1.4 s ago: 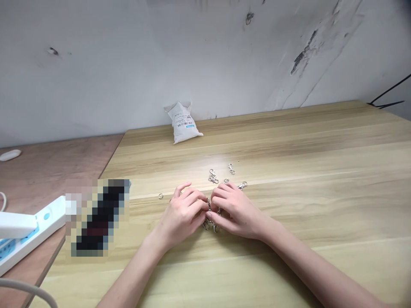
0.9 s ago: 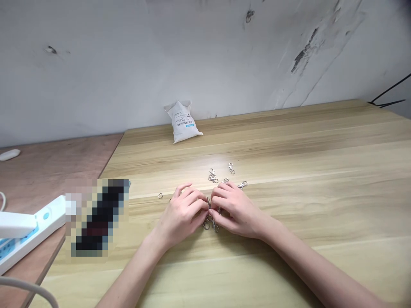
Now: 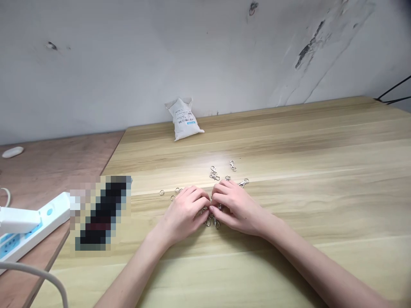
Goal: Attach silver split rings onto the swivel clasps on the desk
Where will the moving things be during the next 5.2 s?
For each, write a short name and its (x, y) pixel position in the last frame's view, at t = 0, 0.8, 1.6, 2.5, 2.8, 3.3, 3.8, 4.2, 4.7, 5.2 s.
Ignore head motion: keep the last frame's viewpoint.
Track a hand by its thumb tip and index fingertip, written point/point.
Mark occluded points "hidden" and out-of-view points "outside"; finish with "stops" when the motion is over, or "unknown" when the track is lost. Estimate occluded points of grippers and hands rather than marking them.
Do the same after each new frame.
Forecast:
silver swivel clasp: hidden hidden (211, 199) (214, 203) (215, 204) (214, 202) (219, 203) (219, 202) (218, 197) (217, 197)
left hand: (207, 207)/(210, 209) (207, 206)/(209, 209) (206, 201)/(208, 204) (207, 201)/(210, 204) (206, 201)/(209, 203) (205, 200)/(209, 203) (204, 199)/(207, 201) (207, 202)/(208, 200) (206, 198)/(210, 197) (206, 198)/(208, 201)
right hand: (212, 207)/(216, 211) (212, 206)/(215, 211) (213, 205)/(210, 204) (216, 205)/(214, 208) (215, 206)/(217, 210) (214, 203)/(213, 204) (215, 203)/(213, 205) (214, 202)/(213, 205) stops

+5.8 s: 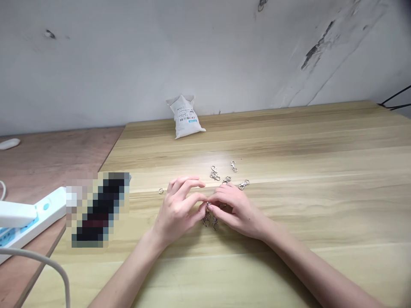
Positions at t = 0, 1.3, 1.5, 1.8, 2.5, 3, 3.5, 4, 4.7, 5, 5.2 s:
right hand: (210, 206)/(210, 210) (214, 205)/(215, 211) (215, 204)/(217, 209) (216, 200)/(215, 204) (217, 199)/(213, 205) (217, 201)/(218, 211) (216, 200)/(218, 211) (216, 202)/(217, 212) (214, 203)/(215, 211) stops

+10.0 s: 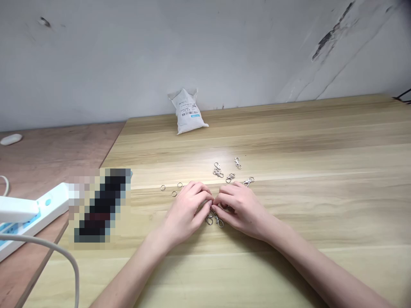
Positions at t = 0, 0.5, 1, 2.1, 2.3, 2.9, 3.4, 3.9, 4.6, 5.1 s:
right hand: (215, 205)/(218, 209) (215, 205)/(218, 210) (216, 205)/(218, 209) (216, 205)/(218, 209) (216, 205)/(218, 209) (216, 205)/(218, 209) (215, 205)/(219, 209) (216, 206)/(217, 210) (224, 188)/(218, 181) (223, 185)/(221, 182)

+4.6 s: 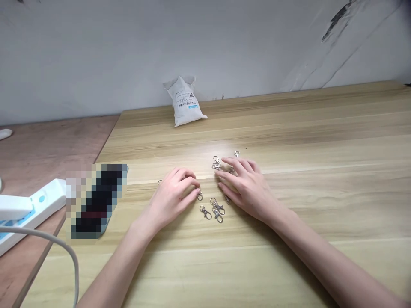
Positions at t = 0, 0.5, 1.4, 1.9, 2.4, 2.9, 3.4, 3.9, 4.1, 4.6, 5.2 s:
silver swivel clasp: (218, 207) (218, 207) (218, 207) (218, 207) (223, 203) (225, 199) hidden hidden hidden hidden hidden
silver split ring: (213, 201) (213, 201) (213, 201) (213, 201) (216, 199) (220, 193) hidden hidden hidden hidden hidden
silver swivel clasp: (217, 168) (221, 175) (213, 185) (215, 186) (217, 186) (220, 185) (215, 188) (215, 188) (215, 188) (214, 188) (211, 187)
left hand: (198, 189)/(200, 189) (197, 189)/(196, 189) (194, 186)/(198, 186) (213, 200)/(214, 202) (211, 197)/(209, 202) (215, 195)/(215, 197) (208, 189)/(209, 191) (209, 189)/(212, 194) (209, 191)/(214, 189) (208, 192)/(210, 192) (206, 187)/(208, 185)
right hand: (223, 182)/(217, 176) (222, 179)/(220, 177) (223, 181)/(221, 183) (223, 181)/(221, 183) (225, 177)/(224, 180) (225, 177)/(223, 180) (221, 187)/(216, 184) (214, 193)/(211, 190) (217, 191)/(213, 194) (219, 191)/(219, 195) (219, 187)/(210, 187)

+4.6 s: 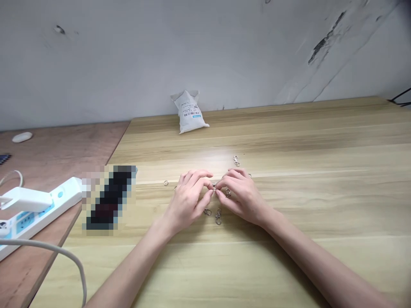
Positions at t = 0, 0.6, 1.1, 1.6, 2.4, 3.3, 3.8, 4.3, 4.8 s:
right hand: (219, 189)/(219, 193) (220, 185)/(211, 185) (220, 186)/(213, 186) (218, 187)/(212, 189) (221, 188)/(216, 189) (217, 191)/(215, 189) (216, 188)/(212, 190) (219, 189)/(215, 193) (216, 190)/(214, 196)

